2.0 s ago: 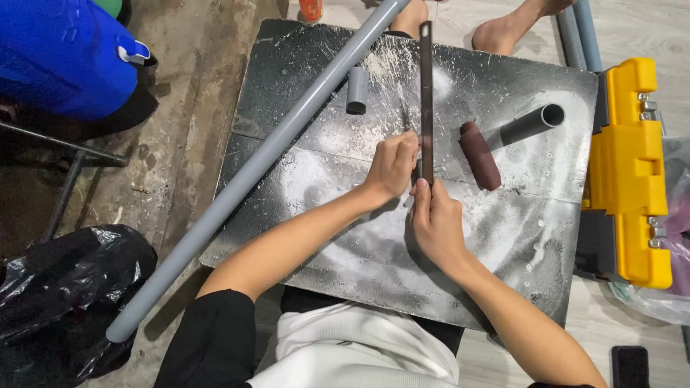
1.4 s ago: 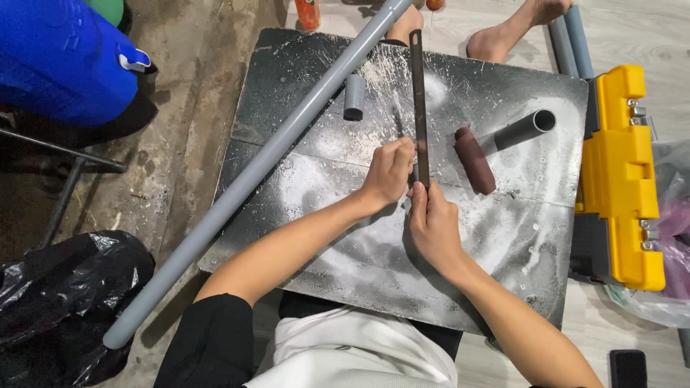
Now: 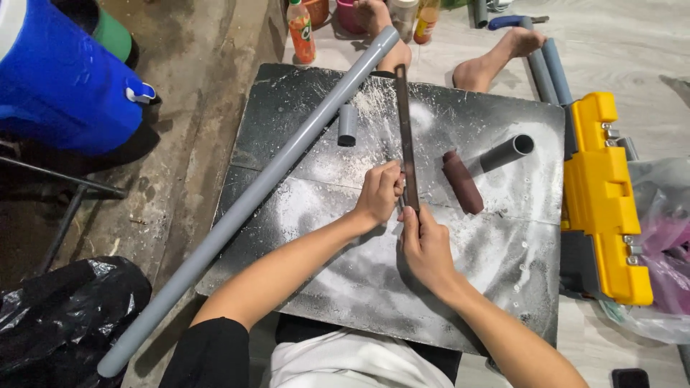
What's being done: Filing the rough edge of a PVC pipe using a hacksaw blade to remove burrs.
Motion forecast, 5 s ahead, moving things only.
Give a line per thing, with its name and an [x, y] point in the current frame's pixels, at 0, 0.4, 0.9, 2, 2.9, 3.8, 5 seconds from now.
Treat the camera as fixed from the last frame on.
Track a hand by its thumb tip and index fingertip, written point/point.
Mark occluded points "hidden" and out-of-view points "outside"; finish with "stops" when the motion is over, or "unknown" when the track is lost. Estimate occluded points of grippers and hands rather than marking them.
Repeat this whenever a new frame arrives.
left hand: [401, 165]/[399, 188] [399, 164]/[400, 187] [398, 165]/[401, 187] [397, 168]/[400, 188] [394, 166]/[397, 187] [395, 157]/[401, 180] [390, 156]/[396, 183]

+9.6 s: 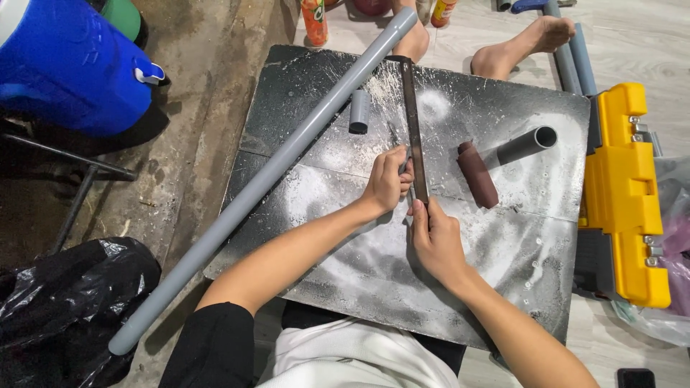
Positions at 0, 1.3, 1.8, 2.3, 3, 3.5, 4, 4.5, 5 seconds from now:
dark hacksaw blade: [414, 140] [426, 134] [433, 129] [510, 103] [418, 132] [421, 137] [418, 137] [418, 138] [428, 130]
short gray PVC pipe piece: [404, 163] [417, 174] [421, 177] [416, 175] [405, 163] [412, 170] [409, 162] [408, 156] [418, 165]
left hand: [405, 147]/[412, 169] [416, 160]/[411, 184] [419, 166]/[411, 187] [416, 165]/[412, 185] [409, 146]/[411, 170] [413, 153]/[413, 177] [410, 144]/[411, 168] [409, 140]/[412, 164] [414, 153]/[411, 176]
right hand: [418, 202]/[410, 218] [423, 196]/[416, 212] [425, 192]/[415, 209] [479, 168]/[455, 179] [422, 196]/[410, 211] [417, 197]/[407, 214] [414, 199]/[406, 212] [416, 199]/[408, 215] [423, 192]/[413, 207]

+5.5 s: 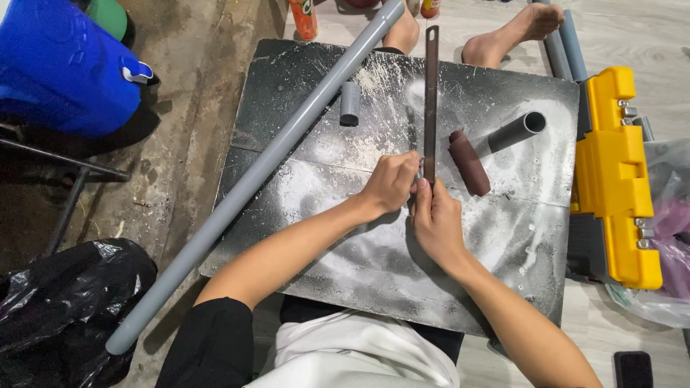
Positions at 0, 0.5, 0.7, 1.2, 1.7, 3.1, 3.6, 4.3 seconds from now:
dark hacksaw blade: [430, 116] [470, 105] [421, 119] [412, 124] [412, 124] [413, 127] stops
short gray PVC pipe piece: [416, 172] [410, 164] [399, 161] [401, 159] [401, 158] [406, 156] [405, 158] [409, 166]
left hand: [414, 157]/[410, 183] [410, 151]/[406, 174] [399, 145]/[400, 168] [399, 141]/[402, 166] [400, 141]/[403, 165] [402, 142]/[403, 167] [403, 143]/[403, 168] [406, 152]/[405, 174]
right hand: [421, 181]/[411, 196] [447, 172]/[433, 184] [418, 184]/[407, 198] [413, 187]/[402, 203] stops

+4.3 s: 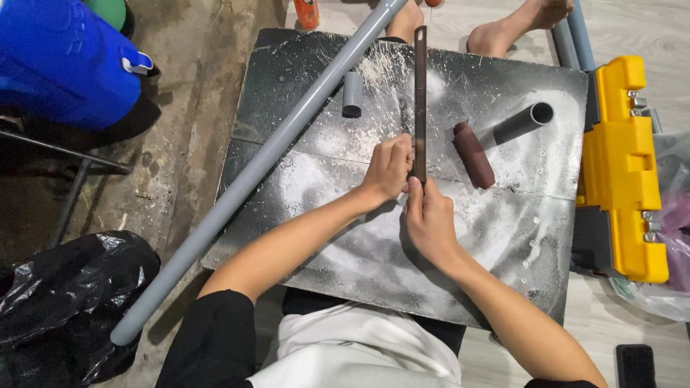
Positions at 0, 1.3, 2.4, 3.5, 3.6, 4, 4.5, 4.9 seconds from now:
dark hacksaw blade: [420, 115] [413, 119] [415, 118] [424, 116] [425, 117] [431, 103] [477, 91] [433, 99]
short gray PVC pipe piece: [411, 156] [405, 153] [408, 149] [413, 157] [414, 158] [418, 162] [401, 153] [387, 140]
left hand: [408, 142]/[406, 164] [403, 135]/[402, 160] [404, 138]/[402, 163] [407, 139]/[407, 167] [409, 142]/[407, 167] [412, 143]/[410, 171] [399, 134]/[402, 153] [383, 117]/[411, 125]
right hand: [414, 180]/[404, 198] [409, 185]/[399, 200] [410, 181]/[403, 197] [416, 178]/[406, 196] [416, 179]/[407, 197] [421, 169]/[412, 190] [461, 164]/[437, 170] [430, 172]/[430, 166]

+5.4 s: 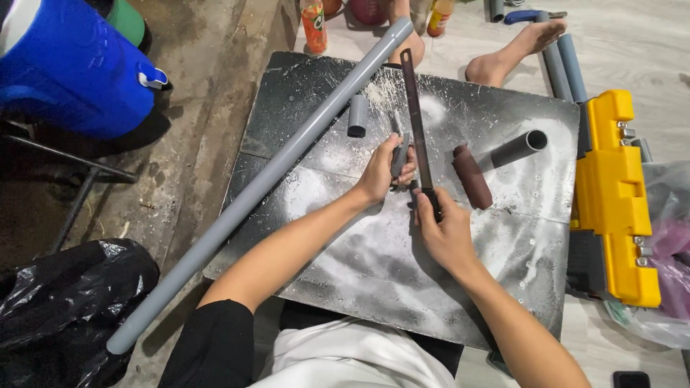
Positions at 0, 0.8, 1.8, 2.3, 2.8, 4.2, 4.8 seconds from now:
dark hacksaw blade: [417, 131] [412, 135] [421, 133] [458, 117] [419, 134] [414, 137] [415, 137]
left hand: [393, 131]/[414, 156] [394, 134]/[411, 158] [408, 148]/[415, 174] [407, 148]/[413, 169] stops
right hand: [423, 195]/[414, 196] [418, 197]/[411, 197] [419, 199]/[407, 203] [437, 193]/[426, 193] [420, 199]/[408, 203] stops

